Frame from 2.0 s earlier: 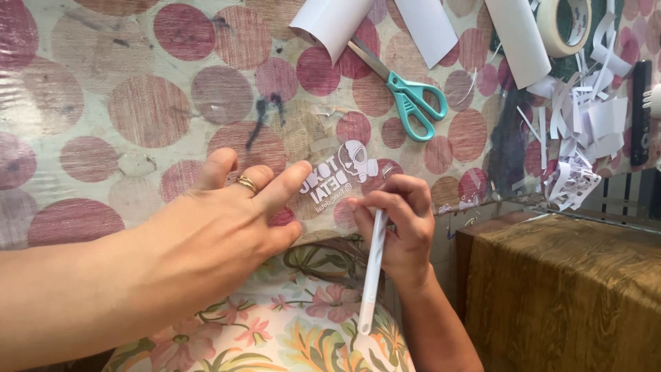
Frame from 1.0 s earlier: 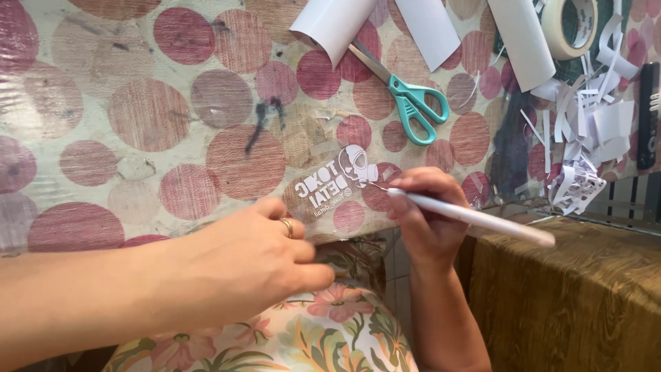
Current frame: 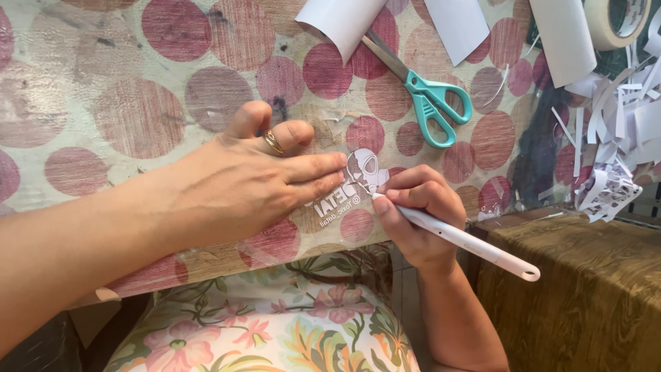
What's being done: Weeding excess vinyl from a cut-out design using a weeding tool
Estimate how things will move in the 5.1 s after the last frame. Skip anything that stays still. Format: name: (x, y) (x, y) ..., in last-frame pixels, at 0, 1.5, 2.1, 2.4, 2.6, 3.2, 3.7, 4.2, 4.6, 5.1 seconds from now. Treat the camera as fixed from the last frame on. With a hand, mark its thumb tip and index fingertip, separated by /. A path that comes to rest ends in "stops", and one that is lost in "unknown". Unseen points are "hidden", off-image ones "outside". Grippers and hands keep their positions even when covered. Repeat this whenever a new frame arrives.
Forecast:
white weeding tool: (452, 235) (454, 229) (454, 228) (456, 230) (459, 231) (485, 246) (475, 273) (472, 275) (464, 307) (491, 325)
clear sheet with white vinyl design: (346, 187) (346, 185) (346, 186) (346, 186) (346, 186) (335, 177) (333, 176) (324, 188) (316, 181) (316, 181)
left hand: (289, 195)/(333, 174) (289, 198)/(332, 170) (287, 195)/(334, 170) (288, 197)/(333, 169) (288, 197)/(334, 170) (305, 197)/(324, 173) (297, 236)/(324, 167) (289, 190)/(301, 177) (336, 286)/(346, 245) (284, 306)/(286, 303)
right hand: (379, 197)/(396, 205) (380, 198)/(401, 205) (381, 197)/(399, 206) (380, 200)/(402, 208) (382, 200)/(405, 209) (437, 228)/(448, 234) (423, 257)/(430, 254) (415, 262)/(423, 259) (392, 283)/(407, 283) (434, 295)/(444, 294)

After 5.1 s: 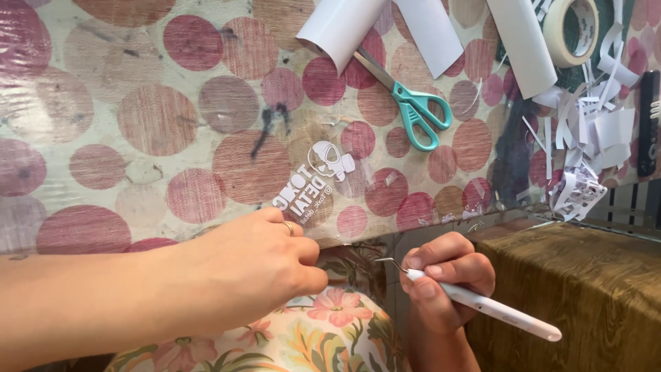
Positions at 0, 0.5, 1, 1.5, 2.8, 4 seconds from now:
white weeding tool: (475, 301) (457, 291) (411, 249) (394, 236) (399, 233) (402, 233)
left hand: (285, 298)/(288, 295) (222, 303)/(215, 316) (279, 183)/(277, 188) (279, 179)/(273, 185) (283, 182)/(278, 181) (273, 211)/(267, 221)
right hand: (424, 277)/(433, 277) (395, 267)/(410, 267) (342, 220)/(362, 225) (325, 215)/(344, 217) (329, 214)/(348, 217) (329, 210)/(352, 215)

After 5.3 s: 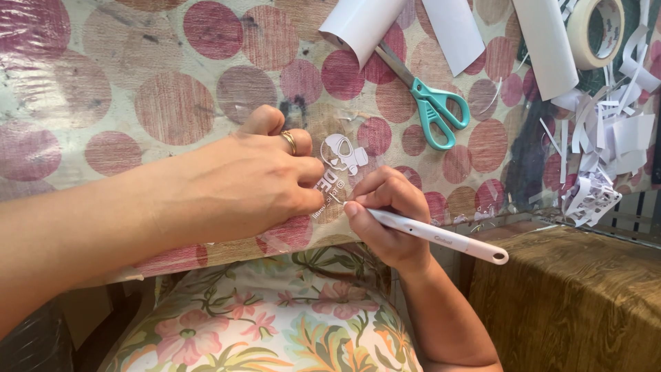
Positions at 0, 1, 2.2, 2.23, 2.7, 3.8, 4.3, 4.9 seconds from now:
left hand: (283, 195)/(282, 205) (286, 190)/(285, 200) (292, 185)/(279, 196) (292, 185)/(279, 196) (292, 186)/(280, 196) (295, 189)/(280, 196) (287, 186)/(283, 195) (281, 208)/(299, 191)

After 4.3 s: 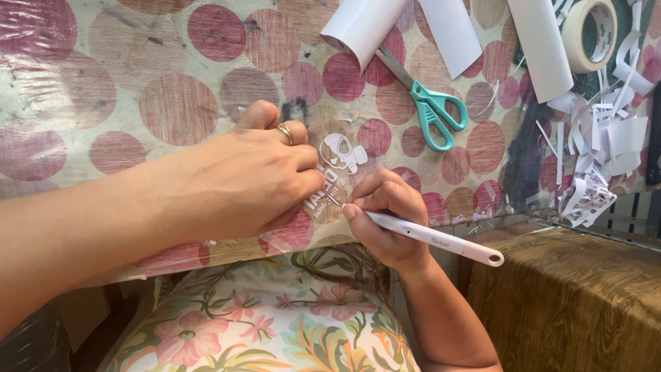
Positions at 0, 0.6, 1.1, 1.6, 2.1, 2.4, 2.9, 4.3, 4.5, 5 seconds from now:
white weeding tool: (417, 231) (429, 221) (409, 250) (434, 235) (414, 243) (421, 237) (420, 238) (415, 245) stops
left hand: (288, 186)/(284, 194) (282, 208)/(300, 191) (285, 188)/(298, 190) (286, 176)/(301, 189) (284, 181)/(298, 192) (287, 181)/(294, 193) (286, 193)/(296, 199) stops
right hand: (345, 205)/(368, 214) (360, 203)/(383, 214) (341, 215)/(360, 225) (365, 208)/(378, 220) (347, 212)/(369, 223) (353, 211)/(375, 222) (351, 211)/(375, 223) (346, 216)/(369, 226) stops

